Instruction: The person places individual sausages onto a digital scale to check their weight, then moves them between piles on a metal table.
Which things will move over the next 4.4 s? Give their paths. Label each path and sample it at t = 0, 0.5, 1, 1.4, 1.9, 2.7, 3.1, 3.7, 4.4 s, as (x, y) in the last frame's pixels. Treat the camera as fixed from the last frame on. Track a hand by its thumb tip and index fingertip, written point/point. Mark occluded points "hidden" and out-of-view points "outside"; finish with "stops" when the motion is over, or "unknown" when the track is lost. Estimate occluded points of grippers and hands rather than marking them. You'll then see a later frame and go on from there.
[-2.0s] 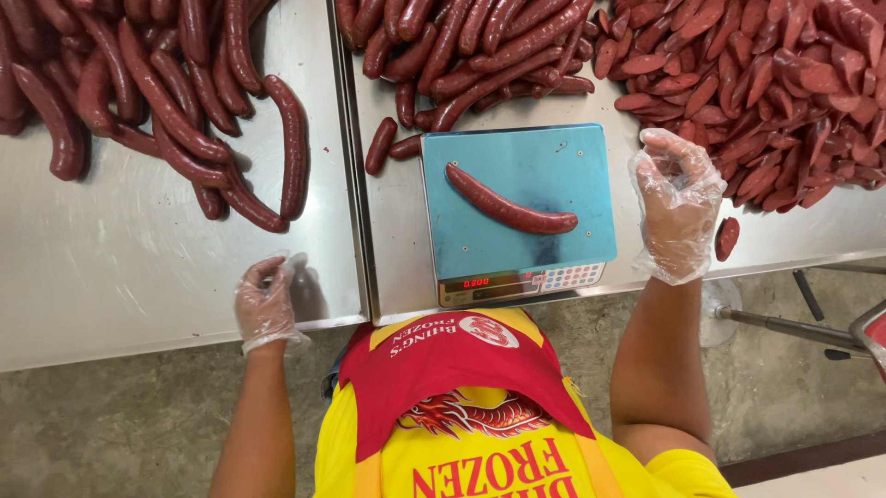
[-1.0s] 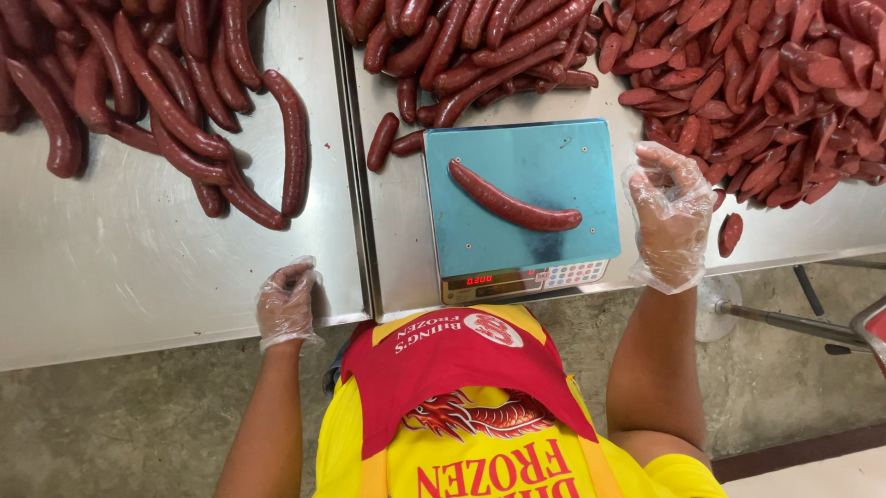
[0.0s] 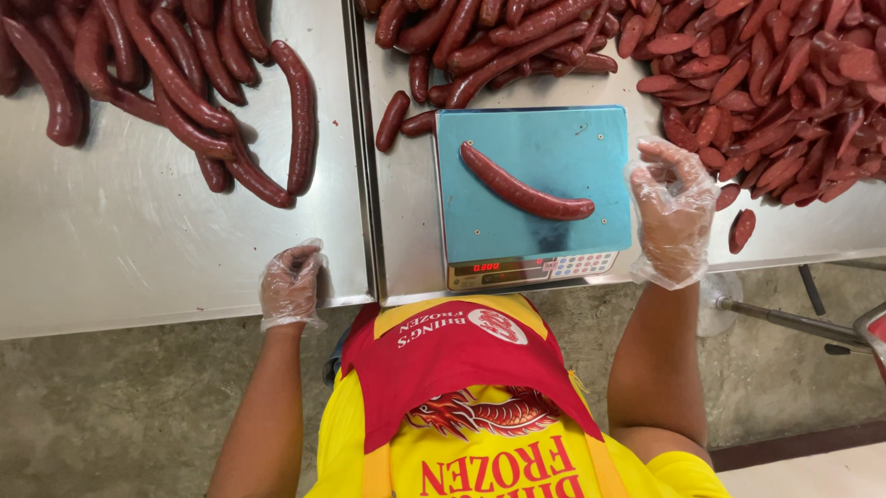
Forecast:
curved dark red sausage: (523, 194) (516, 162) outside stops
hook-tipped dark red sausage: (303, 116) (303, 116) (303, 116) (303, 116) (303, 116) (303, 116) (309, 113) (364, 162) (422, 206)
thick dark red sausage: (187, 131) (187, 131) (187, 131) (187, 131) (202, 128) (208, 143) (177, 149) (255, 39) (254, 29)
short dark red sausage piece: (213, 170) (213, 170) (213, 170) hidden hidden (244, 213) (229, 200) stops
left hand: (315, 258)/(314, 251) (316, 259)/(316, 252) (310, 255)/(310, 245) (224, 142)/(155, 120) (259, 151)/(164, 84) (220, 153)/(177, 129) (186, 159)/(200, 143) (280, 32)/(276, 14) (257, 39)/(239, 42)
right hand: (635, 173)/(646, 147) (530, 187)/(532, 151) (431, 120)/(425, 95) (405, 269)/(402, 257) (396, 266)/(393, 251) (340, 237)/(352, 182) (330, 166)/(360, 96) (384, 198)/(382, 165) (417, 217)/(413, 181)

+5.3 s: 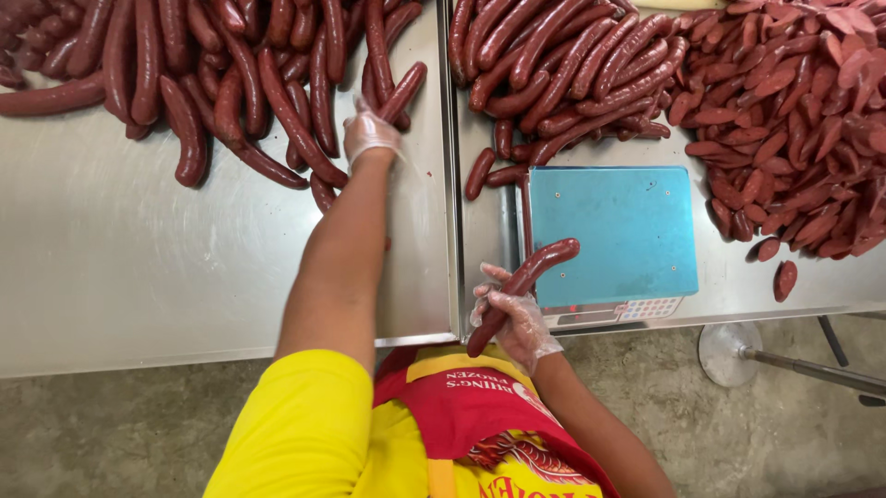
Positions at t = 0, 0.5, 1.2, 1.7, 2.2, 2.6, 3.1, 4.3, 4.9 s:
hook-tipped dark red sausage: (515, 286) (454, 264) (600, 228) (587, 227) (549, 65) (506, 84) stops
thick dark red sausage: (388, 111) (402, 252) (388, 190) (378, 223) (396, 230) (581, 247) (618, 224) (627, 104) hidden
long curved dark red sausage: (378, 55) (419, 277) (429, 223) (406, 231) (410, 233) (591, 189) (799, 327) (710, 280) (598, 210)
left hand: (382, 133)/(355, 101) (402, 313)/(418, 248) (416, 261)/(419, 241) (401, 275)/(405, 263) (417, 283)/(419, 273) (567, 300)/(562, 273) (607, 231)/(606, 199) (617, 123)/(617, 92) (426, 202)/(408, 177)
right hand: (494, 298)/(489, 272) (441, 259)/(419, 259) (599, 246)/(604, 230) (591, 250)/(602, 223) (540, 100)/(562, 84) (609, 203)/(570, 196) (793, 318)/(796, 303) (724, 268)/(708, 255) (658, 240)/(675, 209)

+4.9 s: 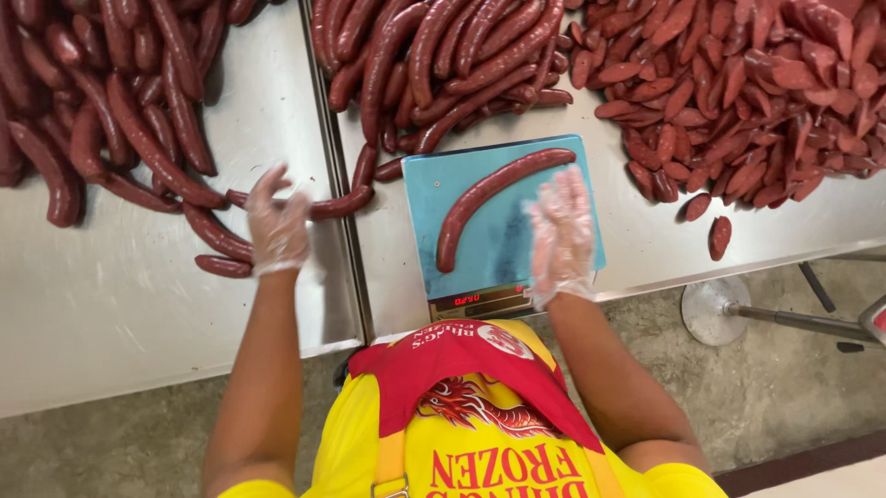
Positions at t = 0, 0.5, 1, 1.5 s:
long curved dark red sausage: (489, 185) (489, 185) (492, 139) outside
left hand: (303, 196)/(283, 171) (214, 276)/(202, 261) (196, 286)/(185, 278) (188, 314)/(181, 304)
right hand: (547, 206)/(575, 168) (531, 181)/(558, 143) (452, 177)/(455, 156) outside

